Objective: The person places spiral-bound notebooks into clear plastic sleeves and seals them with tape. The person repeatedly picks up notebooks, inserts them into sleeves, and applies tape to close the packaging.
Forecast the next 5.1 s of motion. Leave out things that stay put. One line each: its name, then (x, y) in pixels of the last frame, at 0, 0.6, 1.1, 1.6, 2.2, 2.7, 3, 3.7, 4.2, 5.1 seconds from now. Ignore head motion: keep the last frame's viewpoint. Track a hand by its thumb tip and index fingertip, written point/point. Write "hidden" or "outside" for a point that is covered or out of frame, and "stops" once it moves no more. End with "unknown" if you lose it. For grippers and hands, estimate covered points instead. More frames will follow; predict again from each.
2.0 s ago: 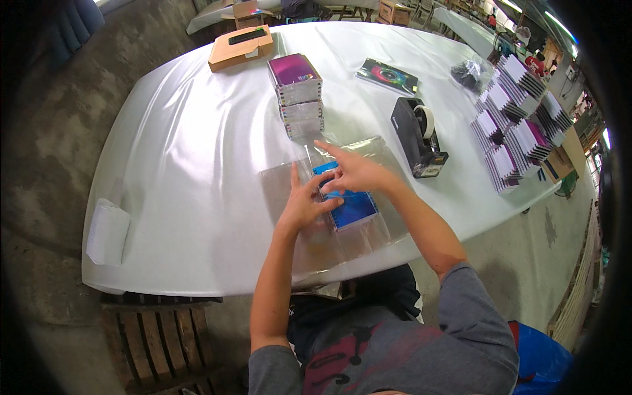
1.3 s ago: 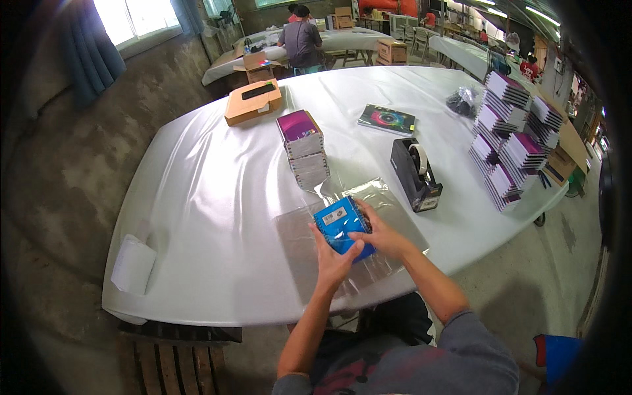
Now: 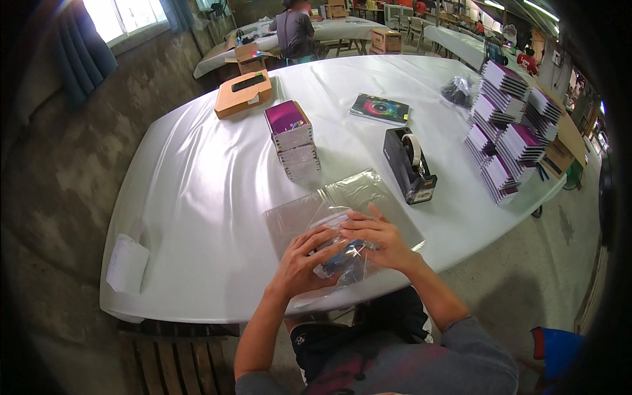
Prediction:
left hand: (335, 271)/(346, 244) (333, 278)/(348, 246) (325, 223)/(332, 211) (330, 256)/(331, 229) (318, 279)/(331, 242) (315, 274)/(331, 238) (312, 274)/(332, 240) (314, 287)/(336, 249) (335, 254)/(340, 245) (323, 222)/(322, 218)
right hand: (357, 252)/(344, 233) (358, 253)/(346, 235) (355, 250)/(342, 239) (352, 251)/(339, 240) (421, 176)/(426, 182) (430, 177)/(427, 178) (429, 196)/(431, 196) (322, 241)/(317, 210) (371, 247)/(355, 228) (337, 224)/(333, 217)

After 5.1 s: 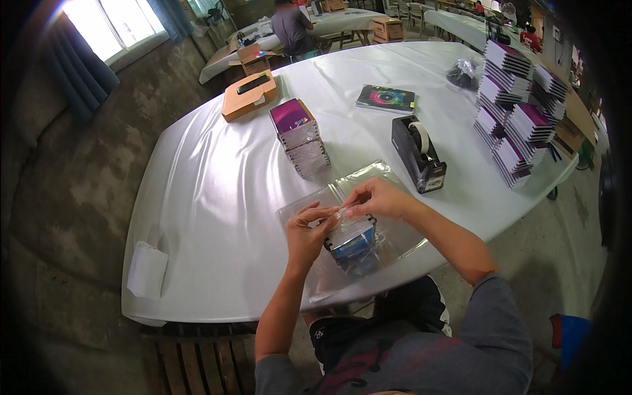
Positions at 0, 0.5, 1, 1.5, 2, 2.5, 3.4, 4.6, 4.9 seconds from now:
left hand: (335, 216)/(334, 212) (353, 245)/(309, 193) (350, 244)/(350, 228) (352, 244)/(350, 228) (351, 245)/(349, 229) (352, 248)/(338, 219) (349, 251)/(350, 226) (337, 275)/(318, 239) (359, 256)/(325, 221)
right hand: (348, 218)/(344, 211) (351, 221)/(349, 216) (422, 164)/(424, 150) (432, 150)/(429, 161) (447, 175)/(440, 177) (416, 202)/(409, 211) (354, 234)/(351, 250) (355, 258)/(340, 216) (372, 260)/(357, 216)

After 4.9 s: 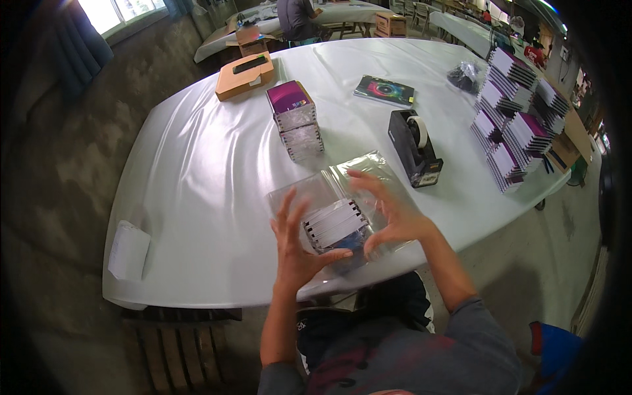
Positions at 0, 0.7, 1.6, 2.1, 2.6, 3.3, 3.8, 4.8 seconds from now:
left hand: (349, 245)/(317, 207) (325, 259)/(304, 230) (329, 268)/(341, 228) (320, 271)/(346, 231) (320, 268)/(346, 233) unknown
right hand: (364, 250)/(351, 204) (366, 244)/(354, 215) (330, 211)/(326, 209) (427, 145)/(430, 137) (428, 153)/(425, 158) (436, 184)/(442, 182) (333, 222)/(312, 175) (351, 225)/(347, 167)

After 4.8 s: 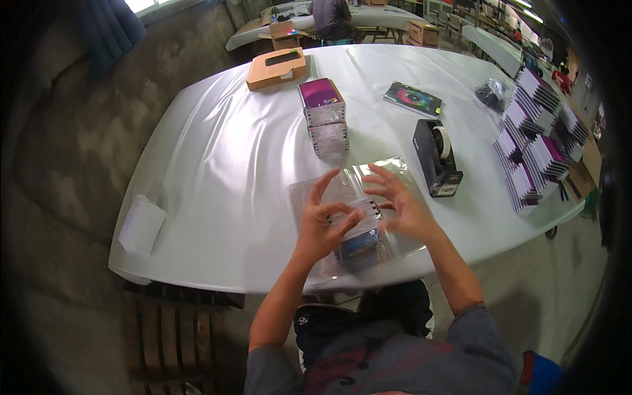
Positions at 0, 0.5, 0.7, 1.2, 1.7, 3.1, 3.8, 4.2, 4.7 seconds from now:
left hand: (362, 217)/(357, 211) (346, 211)/(340, 194) (345, 213)/(342, 208) (353, 223)/(331, 171) (355, 239)/(359, 222) (356, 244)/(362, 225) (355, 245)/(347, 212) (353, 243)/(360, 218) (361, 257)/(360, 225)
right hand: (370, 224)/(373, 167) (348, 209)/(352, 160) (350, 210)/(346, 168) (365, 208)/(358, 201) (432, 183)/(430, 166) (460, 196)/(458, 191) (366, 220)/(360, 234) (366, 230)/(361, 246) (363, 242)/(363, 253)

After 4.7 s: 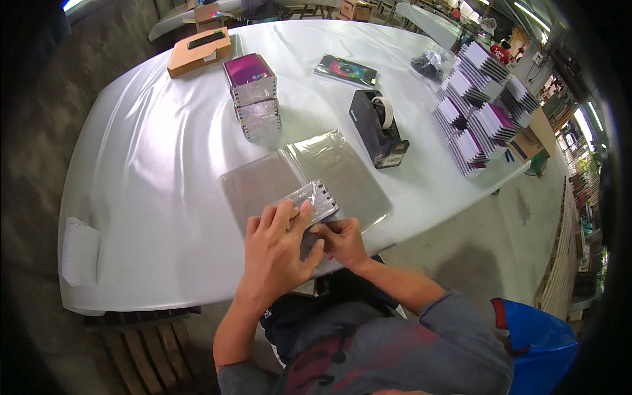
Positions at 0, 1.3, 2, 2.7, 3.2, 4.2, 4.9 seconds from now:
plastic-wrapped bundle of spiral notebooks: (309, 212) (255, 57) (248, 66) (250, 63) (246, 66) (250, 59) (250, 59)
bundle of spiral notebooks with blue cover: (494, 124) (494, 124) (494, 124) (494, 124) (494, 124) (494, 123) (327, 200)
left hand: (317, 245)/(309, 209) (269, 88)/(254, 48) (242, 92)/(219, 81) (243, 92)/(219, 82) (250, 111)/(223, 100) (232, 217)/(202, 188) (337, 230)/(290, 178)
right hand: (313, 226)/(314, 237) (336, 245)/(337, 240) (295, 76)/(296, 69) (268, 86)/(273, 78) (261, 94)/(273, 74) (482, 134)/(496, 110) (350, 222)/(346, 136)

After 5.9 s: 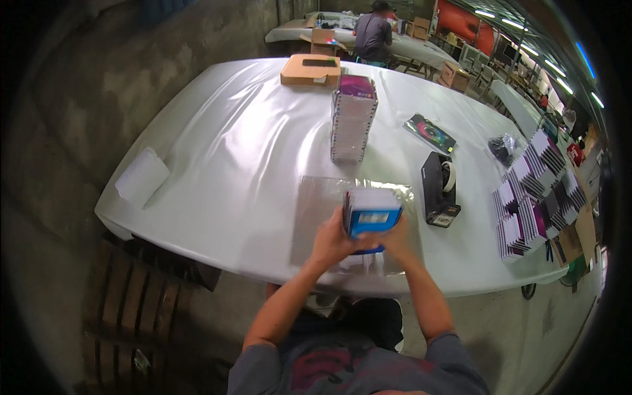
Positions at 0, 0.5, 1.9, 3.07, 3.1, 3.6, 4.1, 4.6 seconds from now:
bundle of spiral notebooks with blue cover: (372, 217) (367, 217) (364, 218) stops
clear plastic sheet: (354, 233) (345, 229) (337, 227) (337, 225) (338, 224) (344, 223) (360, 227) (361, 226)
left hand: (375, 238)/(351, 207) (340, 241)/(314, 215) (306, 221)/(301, 212) (332, 243)/(327, 206) (331, 242)/(326, 204) (330, 237)/(323, 194) (349, 236)/(338, 190) (352, 235)/(346, 188)
right hand: (360, 232)/(375, 203) (364, 210)/(365, 214) (359, 214)/(361, 215) (356, 214)/(358, 217) stops

